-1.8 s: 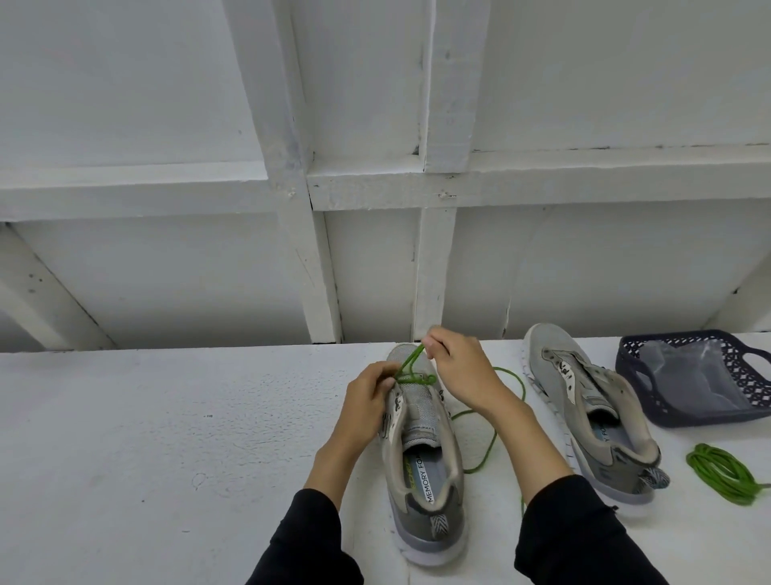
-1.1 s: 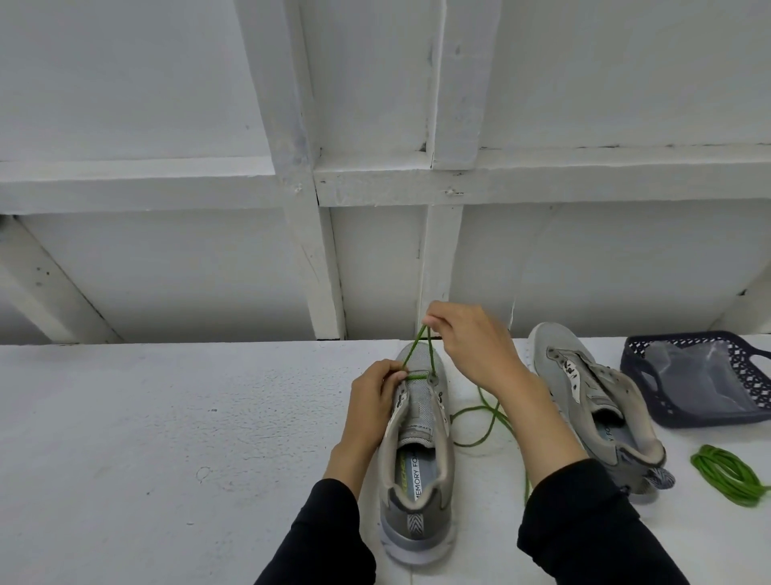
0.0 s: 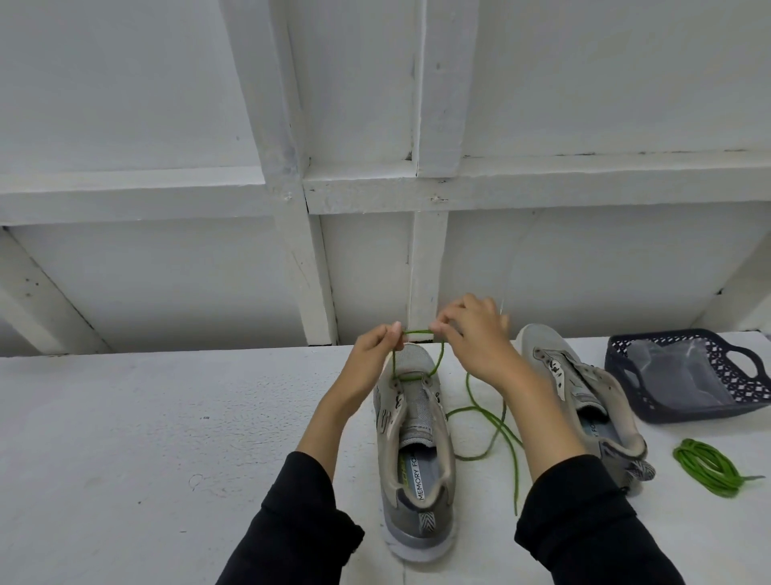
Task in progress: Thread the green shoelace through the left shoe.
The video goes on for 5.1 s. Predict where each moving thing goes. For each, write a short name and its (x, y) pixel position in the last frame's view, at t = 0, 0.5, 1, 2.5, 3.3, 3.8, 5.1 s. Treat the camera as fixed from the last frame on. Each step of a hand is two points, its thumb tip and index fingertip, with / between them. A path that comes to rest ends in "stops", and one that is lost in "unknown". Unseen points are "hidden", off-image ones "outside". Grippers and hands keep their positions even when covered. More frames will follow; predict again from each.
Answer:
green shoelace: (419, 375) (414, 377) (408, 377) (364, 385) (407, 376) (420, 379) (414, 379)
left hand: (399, 323)/(407, 344) (382, 336)/(396, 338) (308, 328)/(315, 347) (287, 335)/(288, 361) (402, 372)/(408, 376) (407, 379)/(414, 376) (387, 383)/(378, 379)
right hand: (431, 320)/(436, 338) (422, 335)/(425, 362) (447, 336)/(446, 363) (361, 401)/(361, 390) (411, 362)/(411, 365) (436, 389)/(426, 399) (459, 350)/(453, 357)

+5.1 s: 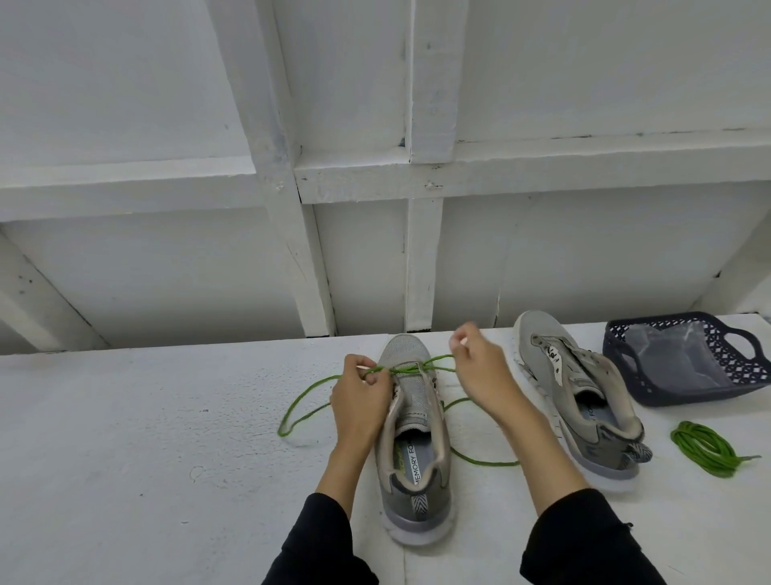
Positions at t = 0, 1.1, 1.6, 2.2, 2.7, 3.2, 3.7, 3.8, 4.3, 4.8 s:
gray sneaker: (413, 437) (419, 441) (419, 439) (419, 439) (395, 422) stops
green shoelace: (411, 368) (422, 373) (429, 368) (432, 370) (440, 403) (438, 412) (446, 399) (446, 393) (443, 383) (426, 361)
left hand: (384, 372)/(375, 368) (419, 389)/(389, 377) (406, 385)/(396, 358) (394, 409)/(410, 395) (353, 390)/(362, 374) (363, 395)/(378, 380) (373, 387)/(380, 368) (377, 368)/(377, 353) (414, 344)/(427, 339) (373, 351)/(372, 356)
right hand: (455, 338)/(450, 345) (491, 323)/(491, 345) (465, 368)/(454, 370) (440, 372)/(443, 392) (451, 408)/(467, 416) (461, 390)/(455, 381) (480, 365)/(475, 363) (474, 331)/(473, 324) (451, 318)/(449, 312) (457, 349)/(456, 349)

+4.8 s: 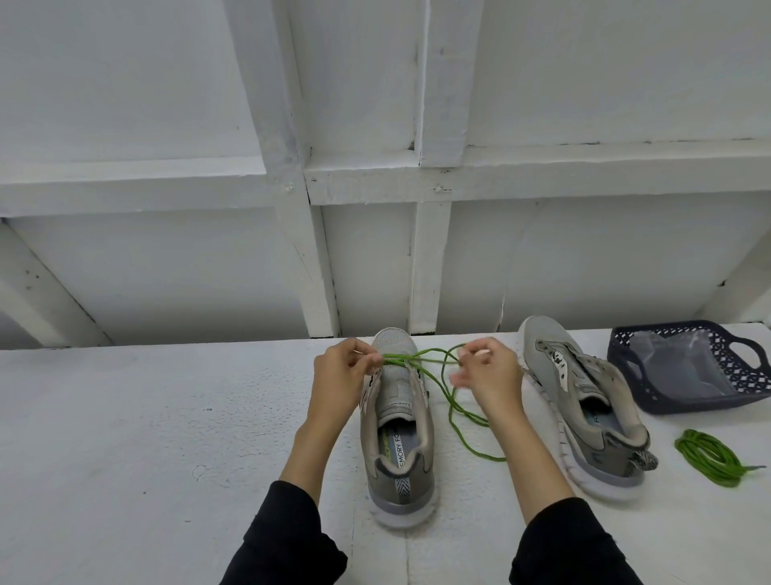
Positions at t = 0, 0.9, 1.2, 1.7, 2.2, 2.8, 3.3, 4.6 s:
green shoelace: (431, 364) (451, 376) (449, 378) (452, 380) (392, 364) (400, 361) (394, 358) (387, 363)
left hand: (378, 353)/(378, 358) (362, 383)/(373, 384) (363, 384)/(374, 376) (361, 387)/(373, 372) (328, 356)/(332, 355) (342, 355)/(349, 364) (305, 360)/(314, 366) (309, 370)/(318, 368)
right hand: (462, 352)/(461, 353) (379, 367)/(376, 371) (382, 366)/(377, 370) (379, 364)/(376, 371) (397, 361)/(394, 365) (443, 330)/(441, 330) (467, 344)/(445, 316) (417, 369)/(415, 375)

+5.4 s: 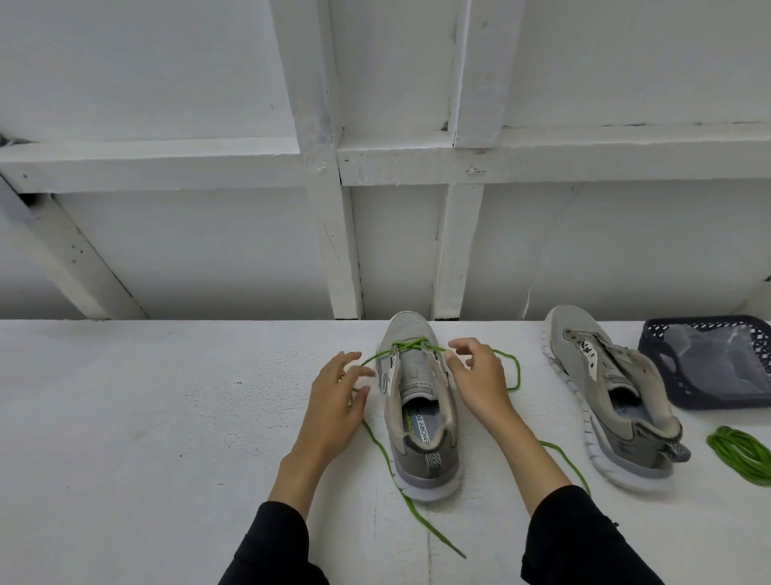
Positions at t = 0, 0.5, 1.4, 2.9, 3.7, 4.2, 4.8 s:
gray sneaker: (418, 404) (429, 407) (453, 402) (455, 400) (456, 404) (430, 399) (430, 400)
green shoelace: (411, 345) (417, 346) (438, 343) (440, 338) (448, 341) (441, 340) (458, 340)
left hand: (365, 385)/(373, 375) (369, 423)/(368, 427) (375, 408)/(376, 410) (462, 354)/(461, 344) (420, 369)/(427, 382) (391, 360)/(395, 373) (397, 366)/(400, 369)
right hand: (447, 351)/(446, 346) (454, 363)/(453, 365) (478, 362)/(471, 364) (468, 340)/(461, 343) (488, 344)/(485, 362) (494, 321)/(492, 335) (534, 288)/(523, 302)

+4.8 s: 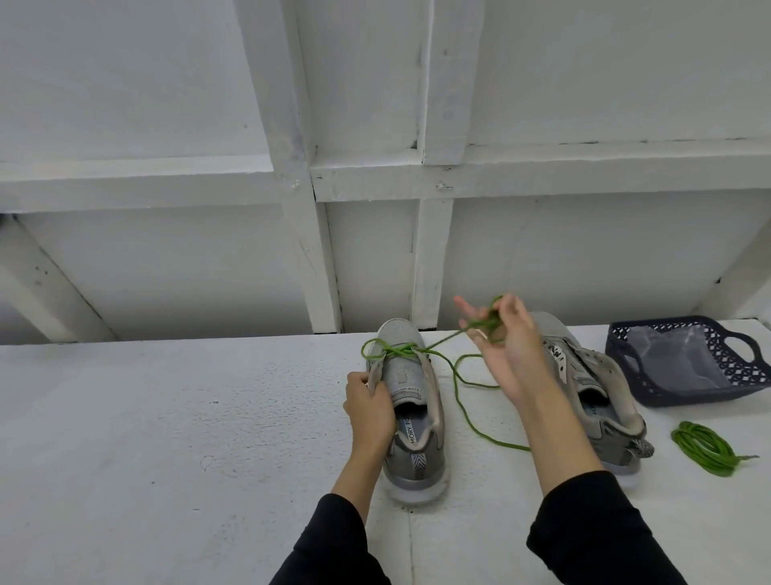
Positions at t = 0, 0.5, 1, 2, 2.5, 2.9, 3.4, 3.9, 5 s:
green shoelace: (434, 350) (435, 349) (439, 355) (447, 362) (443, 369) (446, 370) (453, 369) (451, 364) (409, 349)
left hand: (375, 378)/(379, 381) (376, 379)/(378, 368) (400, 366)/(387, 344) (388, 373)/(392, 368) (397, 371)/(399, 365) (394, 366)/(398, 348) (419, 341)/(431, 337) (393, 315)/(404, 338) (391, 334)/(388, 331)
right hand: (503, 297)/(493, 311) (470, 320)/(468, 337) (458, 355)/(475, 366) (456, 422)/(465, 412) (453, 379)/(453, 379) (458, 362)/(450, 372) (465, 326)/(465, 324) (496, 310)/(491, 315) (412, 337)/(408, 337)

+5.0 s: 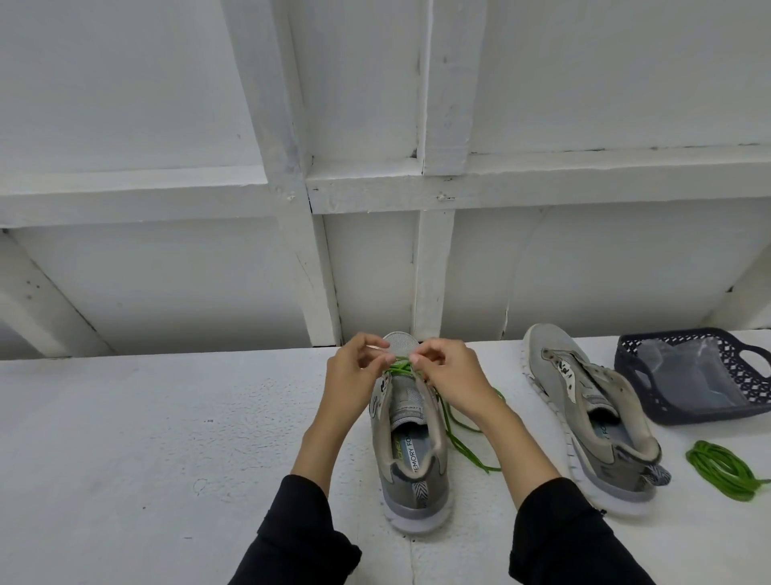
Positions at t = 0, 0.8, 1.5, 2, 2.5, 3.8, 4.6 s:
green shoelace: (410, 367) (459, 385) (407, 370) stops
left hand: (391, 351)/(388, 348) (372, 386)/(384, 389) (299, 359)/(311, 362) (304, 355)/(318, 361) (289, 371)/(289, 381) (327, 389)/(322, 376) (353, 397)/(361, 401)
right hand: (413, 354)/(409, 353) (385, 375)/(385, 381) (455, 359)/(455, 362) (432, 345)/(433, 348) (422, 371)/(423, 366) (442, 365)/(438, 366) (442, 383)/(431, 390)

